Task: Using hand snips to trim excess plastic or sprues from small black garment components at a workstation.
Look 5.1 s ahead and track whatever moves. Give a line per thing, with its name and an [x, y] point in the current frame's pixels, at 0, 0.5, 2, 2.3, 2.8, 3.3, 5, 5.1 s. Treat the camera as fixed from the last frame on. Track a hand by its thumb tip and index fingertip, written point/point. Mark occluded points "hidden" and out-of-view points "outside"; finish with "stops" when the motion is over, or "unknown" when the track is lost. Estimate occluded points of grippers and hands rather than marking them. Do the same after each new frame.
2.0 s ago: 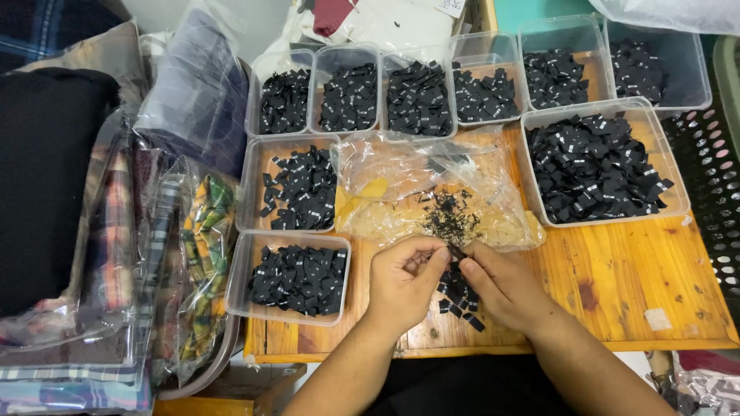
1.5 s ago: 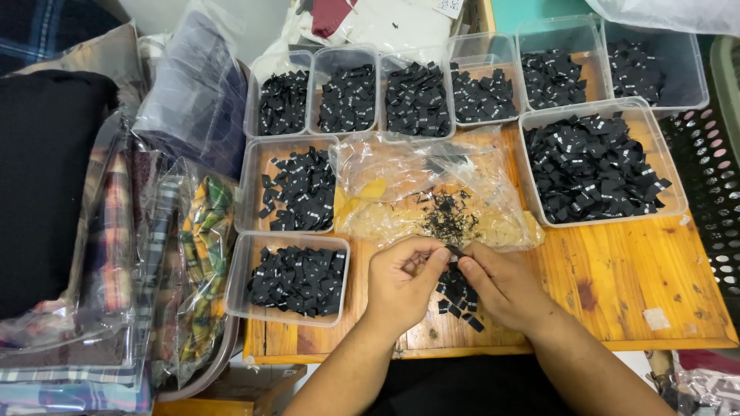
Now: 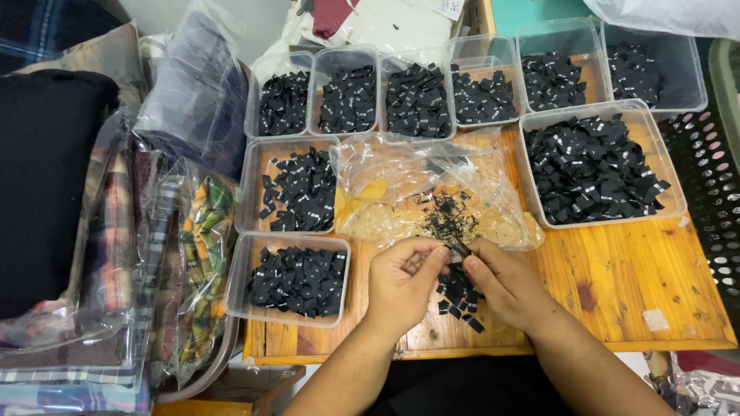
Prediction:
black thread snips: [462, 248] [491, 242] [458, 257] [494, 247] [489, 235] [504, 232] outside [716, 88]
small black garment label: [446, 245] [448, 248] [444, 248] [447, 244] [453, 251] [464, 247] hidden hidden
left hand: [441, 251]/[447, 246] [430, 250]/[451, 240] [440, 248]/[442, 245] [439, 247]/[449, 243] [434, 251]/[458, 236] [442, 247]/[440, 224] stops
right hand: [472, 256]/[461, 269] [475, 248]/[466, 242] [461, 260]/[457, 272] [473, 249]/[467, 244] [462, 242]/[460, 243] [473, 240]/[476, 247] [703, 71]/[692, 77] [695, 81]/[683, 89]

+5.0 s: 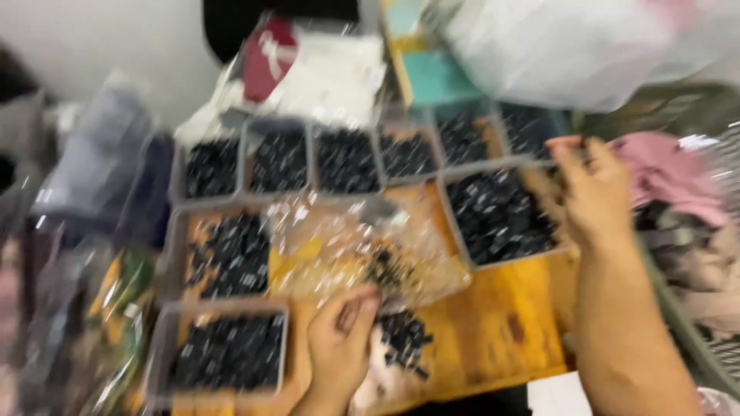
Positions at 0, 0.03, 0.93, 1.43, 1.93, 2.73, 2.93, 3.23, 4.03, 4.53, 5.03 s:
black thread snips: [584, 150] [565, 160] [420, 318] [417, 313] [423, 288] [422, 282] [421, 283] [428, 283] [429, 285] [428, 285] [419, 291]
small black garment label: hidden hidden hidden [376, 333] [386, 301] [386, 299] [386, 304] [383, 302] [387, 302] [387, 303] [378, 293]
left hand: [372, 304]/[374, 291] [370, 301]/[372, 289] [366, 339]/[378, 324] [370, 336]/[374, 330] [379, 316]/[382, 299] [394, 320]/[385, 299] [386, 314]/[385, 299] [383, 316]/[384, 301] [387, 312]/[389, 303] [388, 309]/[386, 294] [375, 301]/[375, 291]
right hand: [555, 148]/[549, 152] [550, 156]/[544, 160] [402, 325]/[399, 325] [397, 327]/[399, 334] [392, 306]/[396, 314] [388, 303]/[394, 296] [390, 305]/[393, 306] [394, 302]/[393, 299] [395, 299]/[392, 297] [393, 298]/[391, 292] [400, 293]/[387, 295]

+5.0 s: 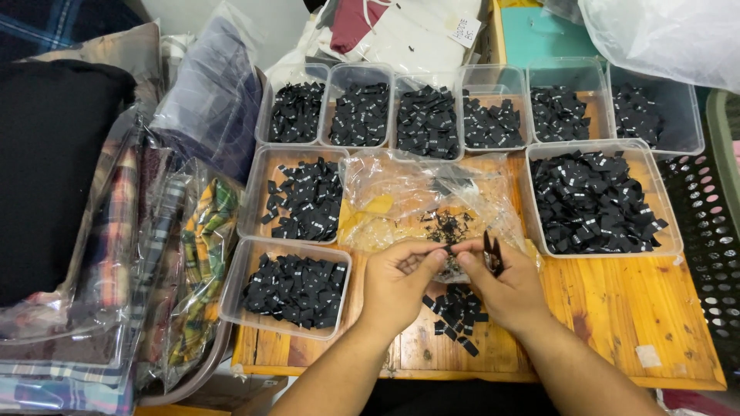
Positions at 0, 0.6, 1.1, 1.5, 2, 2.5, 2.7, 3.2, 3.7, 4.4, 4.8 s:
black thread snips: [493, 254] [454, 263] [449, 263] [448, 264] [448, 264] [450, 262] [453, 264] [451, 267] [454, 264] [491, 257] [493, 255]
left hand: [445, 255]/[447, 245] [433, 252]/[436, 251] [436, 256]/[438, 254] [433, 256]/[436, 254] [435, 257]/[438, 256] [435, 257]/[436, 255] [432, 258]/[433, 256] [437, 262]/[441, 261] [443, 262]/[446, 260] [457, 266]/[458, 258] [458, 268]/[457, 260]
right hand: [471, 252]/[456, 253] [454, 275]/[448, 282] [451, 277]/[445, 280] [449, 277]/[446, 283] [450, 277]/[445, 280] [454, 274]/[452, 287] [454, 278]/[450, 284] [452, 278]/[450, 288] [459, 272]/[458, 286] [464, 262]/[463, 257] [469, 261]/[465, 255]

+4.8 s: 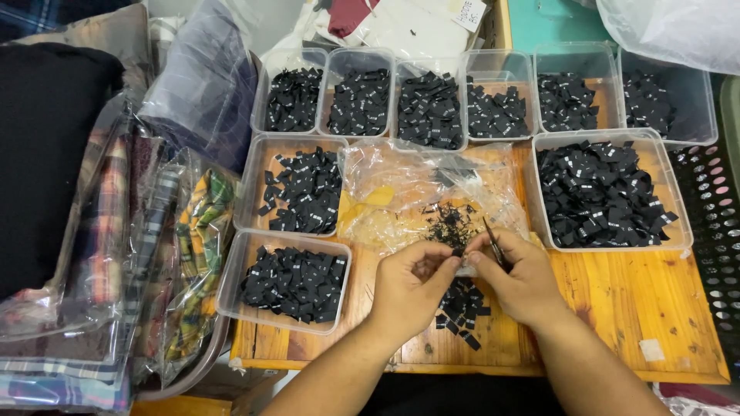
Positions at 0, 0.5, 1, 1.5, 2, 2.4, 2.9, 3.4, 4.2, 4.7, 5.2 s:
black thread snips: [496, 247] [493, 246] [470, 246] [458, 254] [458, 255] [455, 256] [455, 255] [479, 241] [499, 230] [497, 223] [534, 195]
small black garment label: [458, 252] [461, 254] [447, 242] [445, 245] [449, 248] [447, 249] [447, 248] [449, 245] [471, 240] hidden hidden
left hand: [460, 261]/[459, 253] [459, 260]/[463, 254] [440, 248]/[445, 241] [442, 248]/[446, 244] [443, 253]/[447, 250] [441, 253]/[446, 250] [443, 254]/[447, 252] [444, 253]/[450, 244] [430, 277]/[433, 277] unknown
right hand: [472, 253]/[467, 248] [467, 257]/[465, 250] [479, 250]/[462, 273] [465, 260]/[458, 278] [464, 261]/[460, 281] [463, 259]/[459, 282] [461, 260]/[461, 283] [491, 242]/[469, 261] [473, 240]/[474, 251] [478, 236]/[474, 234] [498, 183]/[496, 188]

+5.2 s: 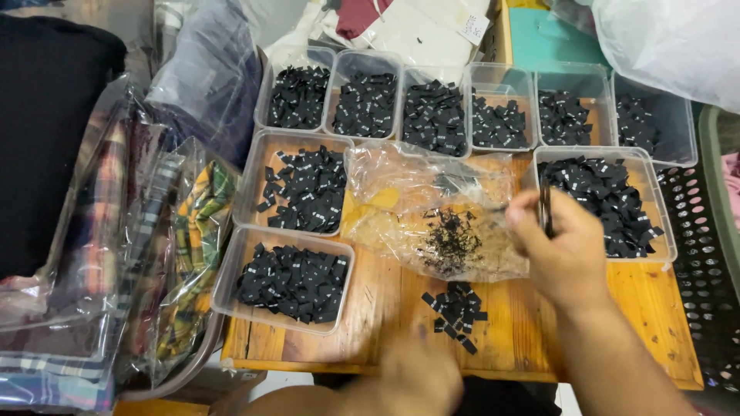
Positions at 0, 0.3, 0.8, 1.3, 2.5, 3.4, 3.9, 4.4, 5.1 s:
black thread snips: [546, 211] [504, 136] [485, 140] [509, 269] [499, 267] [483, 264] [474, 266] stops
small black garment label: hidden hidden hidden hidden [468, 272] [465, 251] [468, 255] stops
left hand: outside/[410, 405] [460, 322]/[445, 324] [441, 327]/[456, 312] [450, 318]/[455, 320] [473, 284]/[474, 266] [461, 257]/[465, 252] [464, 262]/[467, 256] stops
right hand: [511, 198]/[508, 202] [485, 143]/[487, 150] [480, 151]/[471, 133] [484, 271]/[470, 255] [476, 270]/[473, 265] [490, 275]/[477, 285] [482, 280]/[468, 281] [482, 280]/[469, 283] [486, 271]/[476, 291]

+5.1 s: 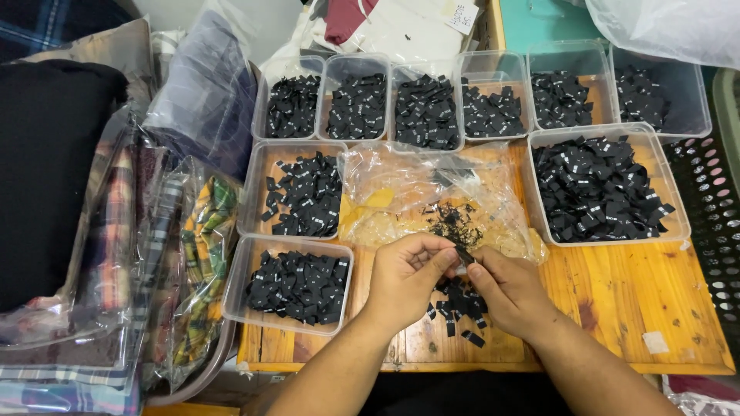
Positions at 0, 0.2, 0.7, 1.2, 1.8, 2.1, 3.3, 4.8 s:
black thread snips: [465, 255] [466, 256] [465, 256] [465, 257] [464, 249] [468, 248] [487, 243] [465, 255]
left hand: [455, 251]/[457, 247] [455, 251]/[457, 247] [454, 251]/[456, 246] [454, 253]/[457, 249] [447, 248]/[452, 243] [447, 245]/[450, 236] [447, 246]/[445, 237] [454, 250]/[442, 235]
right hand: [475, 257]/[467, 278] [475, 258]/[469, 279] [474, 258]/[468, 278] [471, 258]/[469, 278] [475, 253]/[472, 276] [481, 254]/[471, 277] [495, 251]/[474, 269] [471, 258]/[464, 273]

